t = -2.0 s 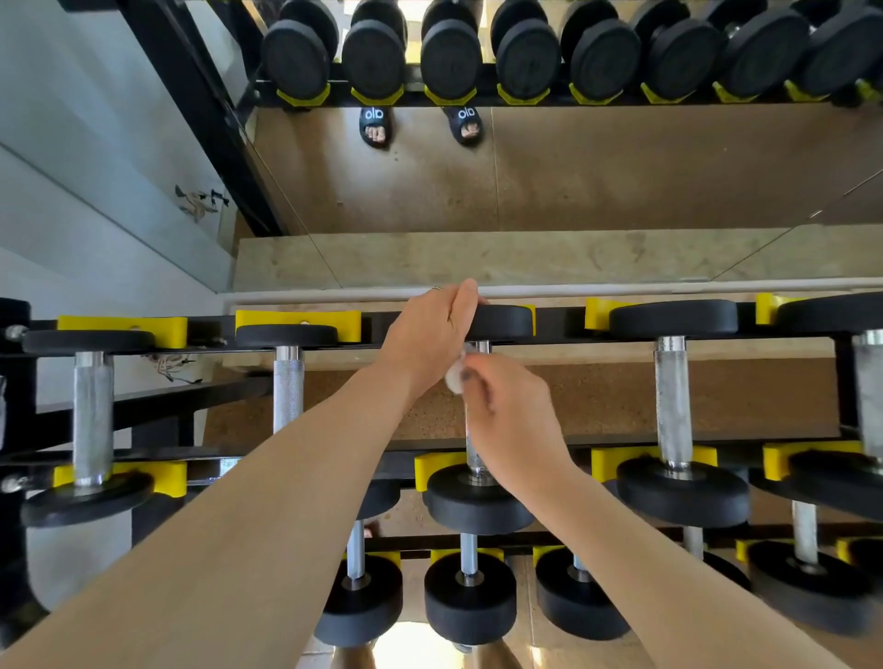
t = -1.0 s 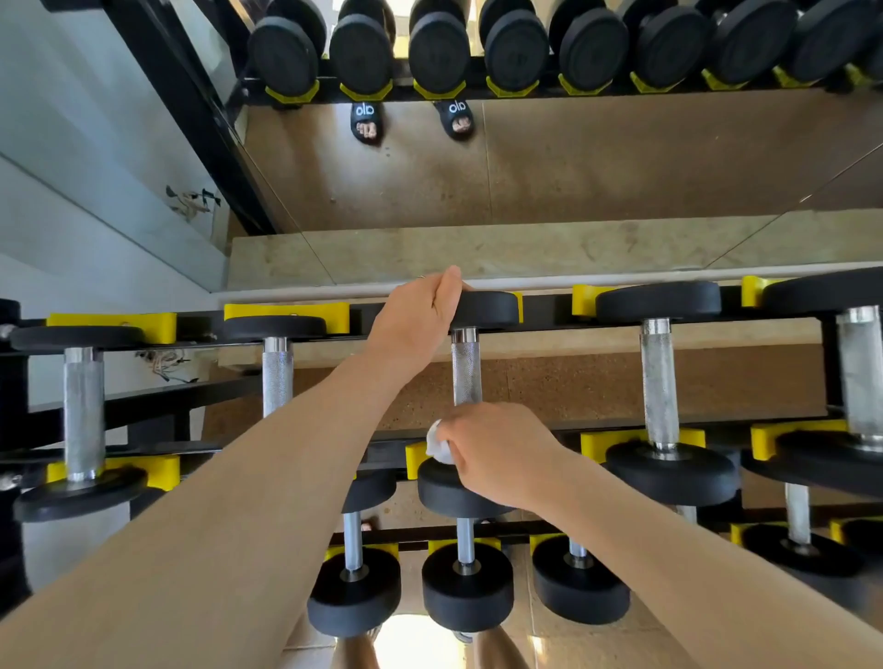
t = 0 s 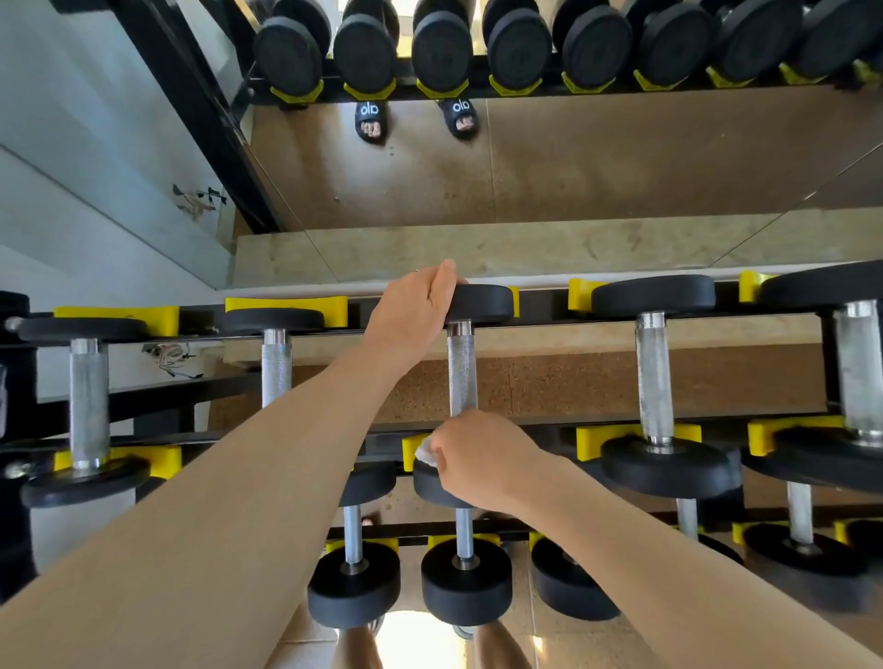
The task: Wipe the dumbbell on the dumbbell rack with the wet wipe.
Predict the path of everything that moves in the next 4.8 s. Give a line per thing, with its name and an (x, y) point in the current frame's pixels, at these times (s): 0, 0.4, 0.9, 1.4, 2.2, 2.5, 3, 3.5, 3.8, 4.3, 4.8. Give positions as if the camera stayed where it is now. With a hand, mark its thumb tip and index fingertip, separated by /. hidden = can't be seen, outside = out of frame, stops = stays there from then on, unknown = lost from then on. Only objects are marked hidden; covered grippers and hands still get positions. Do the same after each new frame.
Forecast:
white wet wipe: (426, 451) (503, 387) (421, 423) (481, 445) (486, 433) (514, 406) (635, 345) (666, 343) (667, 336) (647, 339) (670, 334)
left hand: (446, 259)/(467, 288) (447, 260)/(469, 291) (445, 260)/(468, 287) (445, 260)/(467, 290) (447, 265)/(452, 302) (484, 266)/(473, 299) (681, 244)/(675, 278) (671, 240)/(673, 278) stops
right hand: (438, 448)/(446, 453) (510, 388)/(501, 392) (448, 418)/(434, 427) (481, 441)/(491, 465) (502, 433)/(498, 452) (528, 401)/(505, 395) (665, 371)/(649, 336) (663, 343)/(650, 342) (672, 327)/(659, 332) (661, 343)/(651, 338) (682, 338)/(664, 348)

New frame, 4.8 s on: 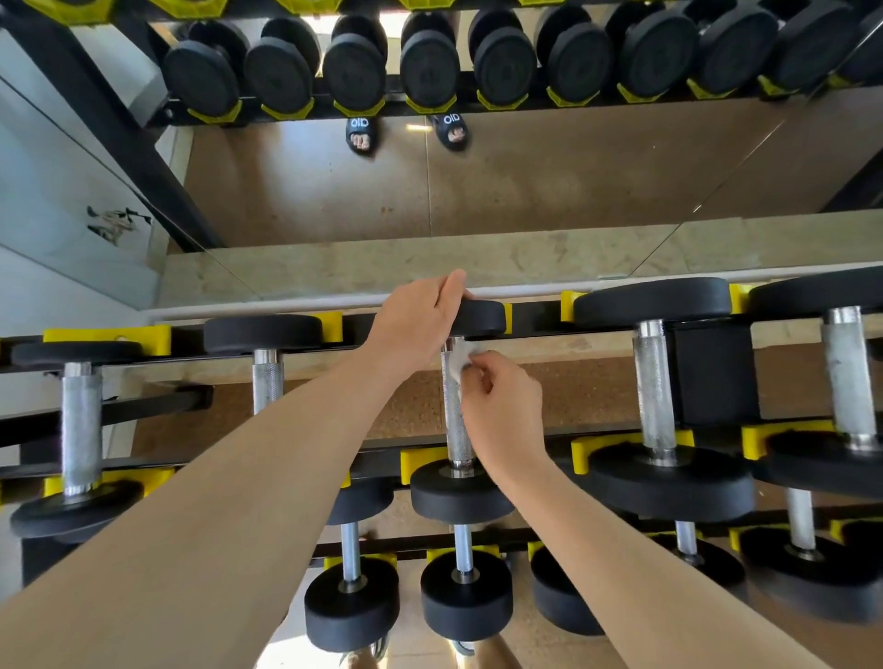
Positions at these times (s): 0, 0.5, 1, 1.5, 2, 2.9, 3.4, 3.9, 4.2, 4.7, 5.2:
white wet wipe: (459, 359) (463, 378) (420, 388) (488, 401) (435, 437) (424, 467) (480, 460) (425, 467) (491, 444) (429, 429) (473, 399)
right hand: (470, 363)/(455, 372) (471, 392)/(456, 375) (430, 390)/(420, 374) (498, 394)/(487, 390) (448, 440)/(433, 429) (440, 456)/(433, 456) (485, 452)/(490, 480) (439, 462)/(448, 464) (498, 441)/(490, 449) (441, 431)/(421, 417) (484, 391)/(476, 388)

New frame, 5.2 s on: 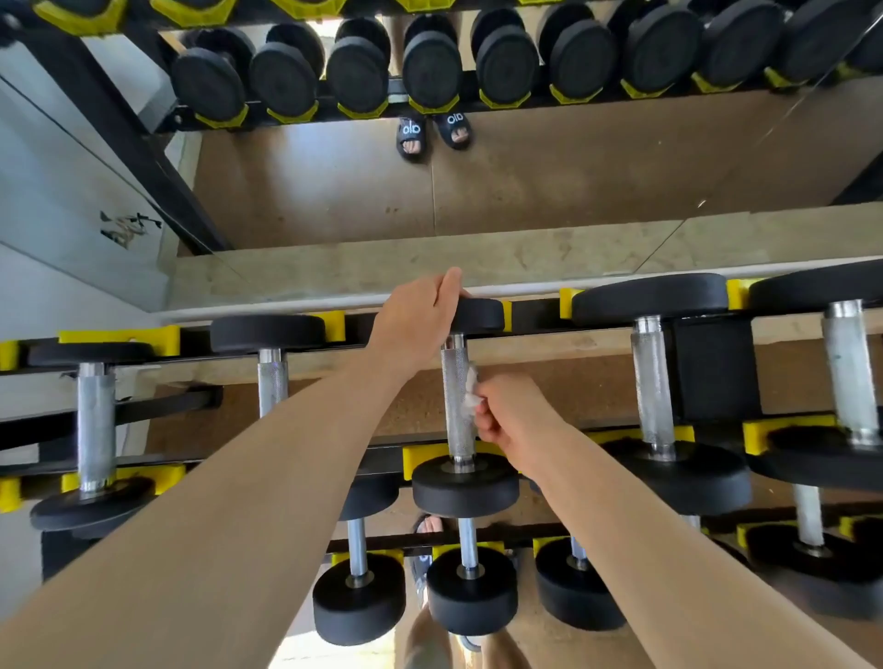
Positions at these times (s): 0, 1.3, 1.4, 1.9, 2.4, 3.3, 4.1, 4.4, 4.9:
white wet wipe: (472, 395) (613, 345) (617, 343) (672, 337) (676, 335) (665, 335) (658, 340) (635, 352) (678, 352)
left hand: (452, 267)/(467, 306) (656, 251)/(655, 293) (655, 248)/(653, 289) (650, 245)/(632, 292) (648, 250)/(652, 288) (648, 248)/(644, 291) (647, 249)/(632, 293) stops
right hand: (483, 388)/(475, 384) (646, 358)/(636, 347) (647, 357)/(640, 344) (681, 344)/(665, 346) (683, 328)/(667, 344) (678, 329)/(658, 345) (666, 353)/(656, 333) (650, 382)/(641, 344) (691, 356)/(674, 376)

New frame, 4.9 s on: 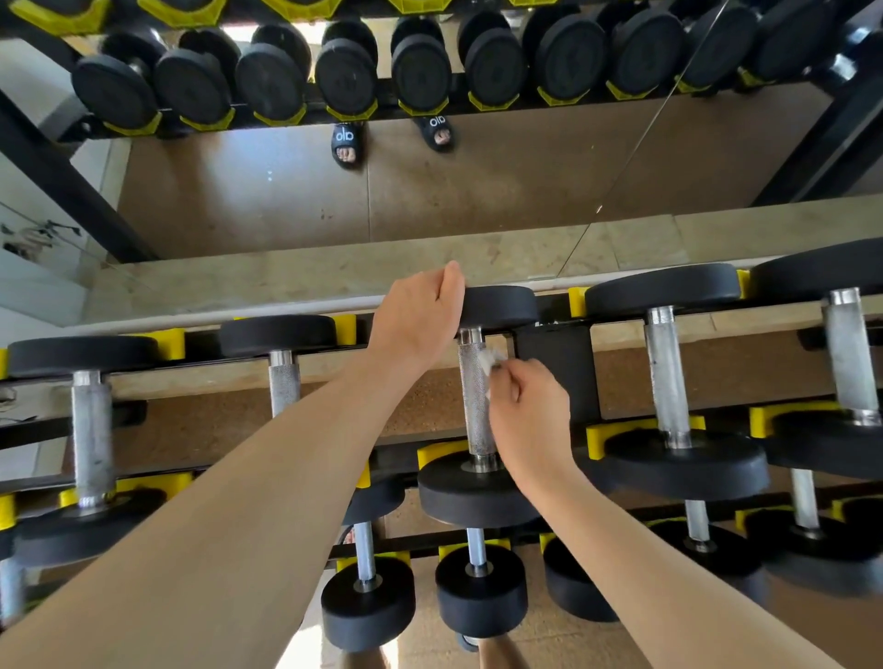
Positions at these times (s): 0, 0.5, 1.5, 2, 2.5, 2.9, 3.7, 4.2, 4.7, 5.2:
white wet wipe: (490, 363) (476, 378) (504, 390) (434, 457) (501, 458) (499, 451) (507, 443) (490, 393) (624, 331) (647, 338)
left hand: (448, 261)/(453, 306) (450, 257)/(456, 302) (447, 258)/(451, 303) (449, 259)/(449, 304) (449, 260)/(456, 304) (447, 261)/(454, 306) (447, 264)/(454, 302) (448, 265)/(457, 304) (620, 235)/(605, 262) (691, 233)/(669, 267)
right hand: (501, 366)/(487, 386) (488, 397)/(484, 384) (517, 389)/(510, 399) (452, 448)/(456, 472) (515, 445)/(517, 477) (510, 450)/(522, 474) (514, 440)/(513, 461) (510, 396)/(487, 381) (647, 353)/(634, 327) (682, 360)/(661, 326)

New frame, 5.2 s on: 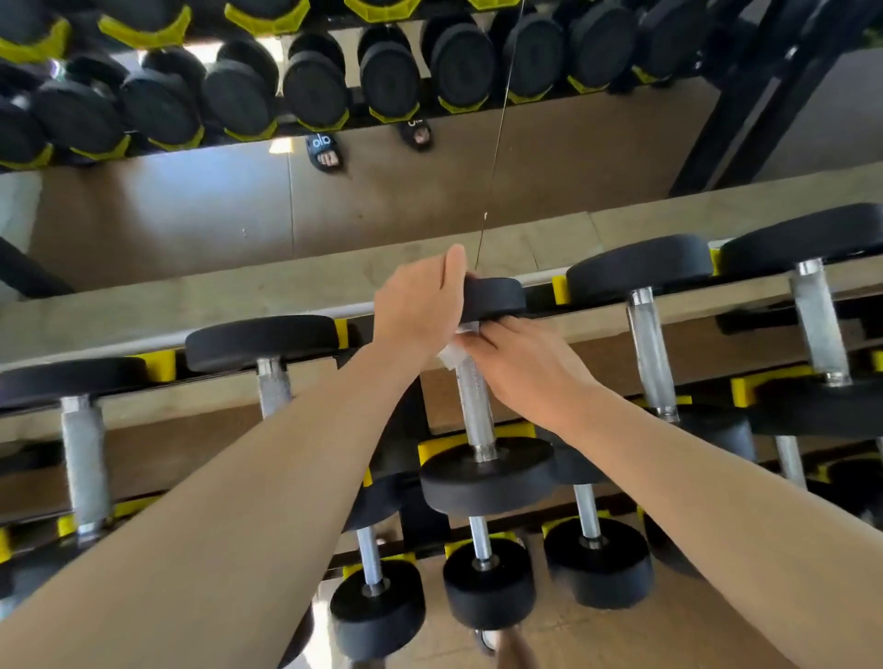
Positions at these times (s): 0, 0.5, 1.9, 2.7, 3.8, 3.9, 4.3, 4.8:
white wet wipe: (454, 353) (492, 347) (458, 360) (452, 385) (481, 453) (495, 449) (504, 441) (456, 452)
left hand: (457, 250)/(462, 282) (459, 254)/(468, 278) (451, 261)/(467, 281) (443, 260)/(468, 283) stops
right hand: (489, 372)/(466, 340) (481, 337)/(474, 345) (480, 386)/(464, 355) (462, 403)/(445, 380) (495, 441)/(470, 451) (512, 436)/(487, 448) (501, 433)/(517, 457) (465, 443)/(460, 457)

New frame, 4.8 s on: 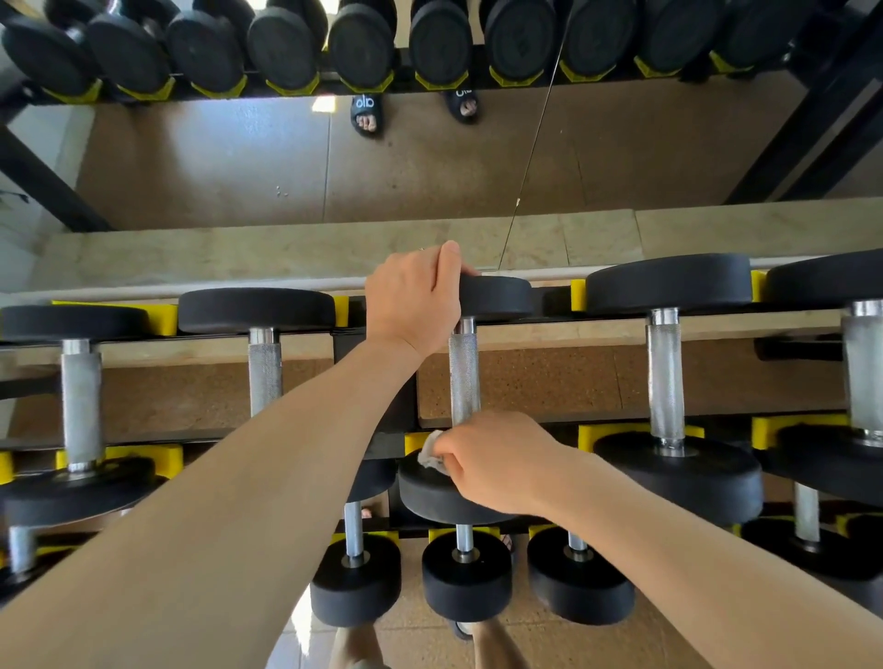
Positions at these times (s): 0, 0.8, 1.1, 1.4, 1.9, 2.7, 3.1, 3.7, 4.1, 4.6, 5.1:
white wet wipe: (433, 452) (438, 393) (459, 434) (481, 419) (455, 421) (457, 454) (483, 448) (615, 362) (649, 341) (667, 328) (695, 346)
left hand: (443, 248)/(471, 279) (443, 250)/(470, 277) (445, 248)/(473, 277) (445, 248)/(475, 277) (441, 250)/(470, 281) (447, 251)/(473, 279) (448, 246)/(470, 281) (595, 222)/(584, 247) (668, 240)/(654, 283) (655, 233)/(654, 275) (652, 231)/(654, 275)
right hand: (442, 445)/(437, 458) (456, 390)/(430, 381) (472, 443)/(454, 436) (491, 411)/(482, 419) (473, 434)/(458, 422) (478, 437)/(454, 444) (479, 442)/(489, 458) (631, 361)/(612, 345) (669, 361)/(640, 318) (679, 365)/(675, 322) (681, 342)/(690, 352)

